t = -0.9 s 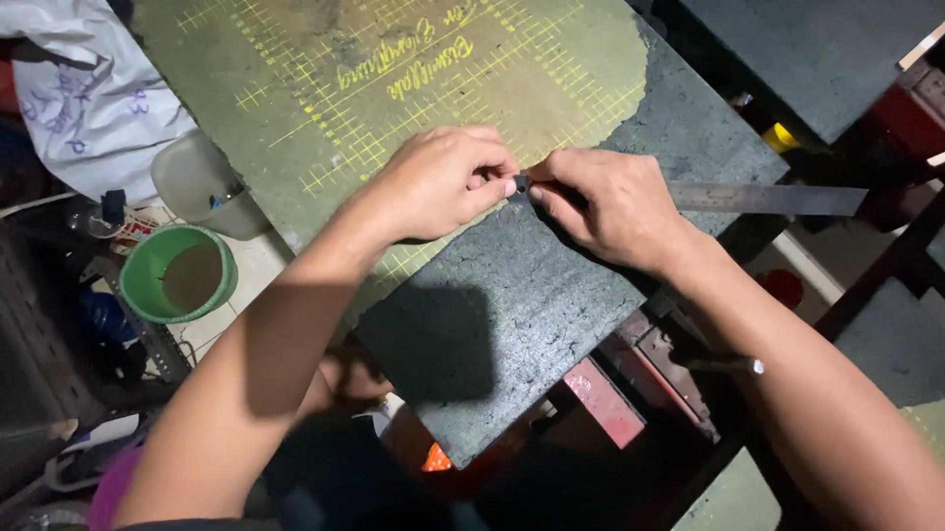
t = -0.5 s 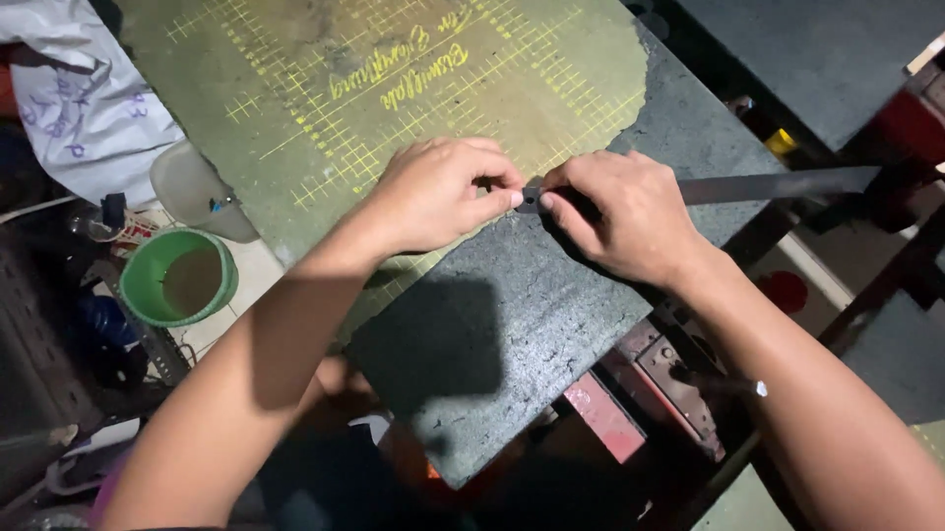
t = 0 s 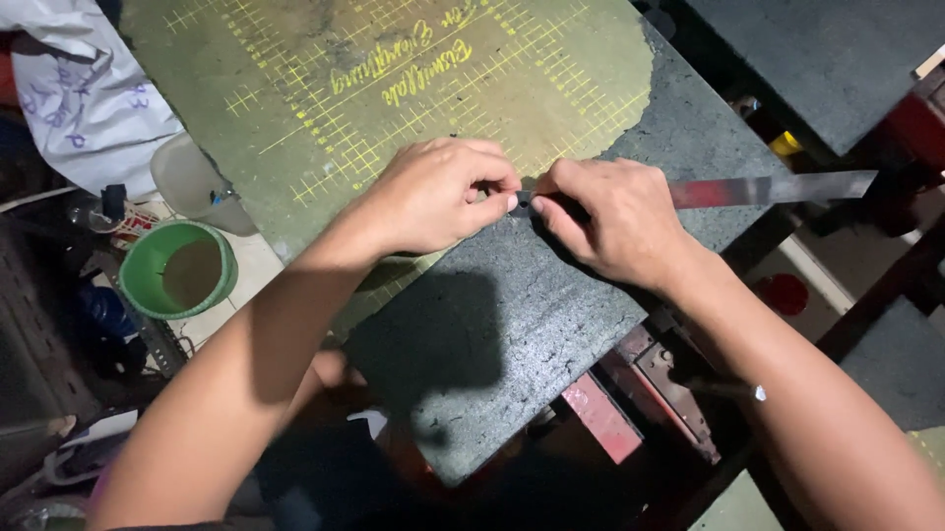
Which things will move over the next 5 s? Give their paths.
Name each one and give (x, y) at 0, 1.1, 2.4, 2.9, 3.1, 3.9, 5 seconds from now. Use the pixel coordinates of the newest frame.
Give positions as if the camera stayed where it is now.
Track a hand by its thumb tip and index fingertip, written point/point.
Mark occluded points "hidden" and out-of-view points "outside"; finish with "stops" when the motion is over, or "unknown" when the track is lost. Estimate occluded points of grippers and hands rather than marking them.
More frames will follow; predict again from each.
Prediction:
long steel ruler: (697, 193) (662, 108) (640, 92) (639, 86) (640, 83) (642, 80) (687, 156)
left hand: (505, 197)/(500, 211) (518, 193)/(520, 192) (504, 194)/(503, 195) (508, 202)/(493, 205) (509, 199)/(490, 201) (503, 192)/(480, 195) (503, 195)/(508, 189)
right hand: (537, 206)/(550, 201) (527, 191)/(543, 174) (523, 183)/(544, 181) (514, 195)/(531, 181) (515, 192)/(534, 180) (510, 190)/(532, 179) (541, 195)/(540, 180)

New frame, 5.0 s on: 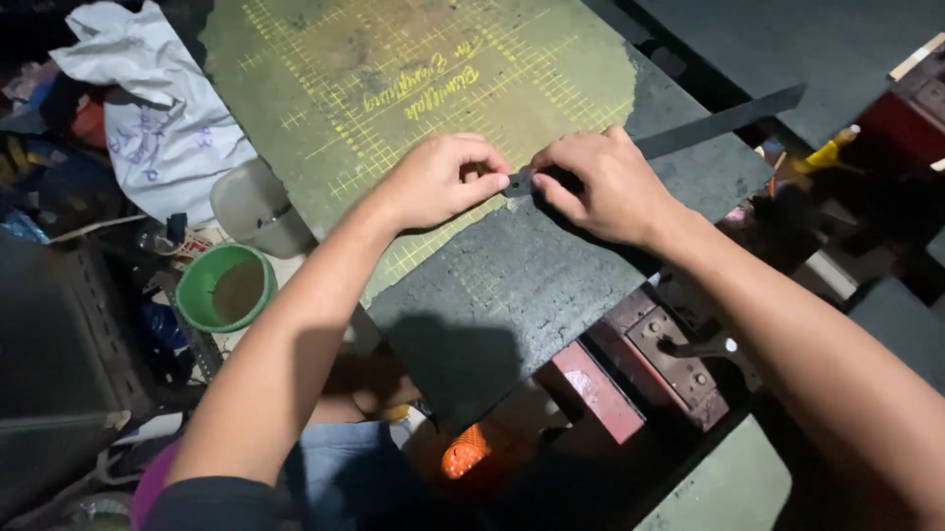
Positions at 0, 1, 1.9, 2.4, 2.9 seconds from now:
long steel ruler: (657, 143) (656, 163) (657, 169) (661, 164) (693, 220)
left hand: (502, 182)/(506, 179) (495, 191)/(494, 197) (493, 185)/(491, 197) (489, 188)/(482, 191) (505, 192)/(499, 194)
right hand: (536, 183)/(534, 172) (521, 197)/(524, 190) (522, 192)/(525, 188) (536, 186)/(531, 174) (544, 201)/(526, 181)

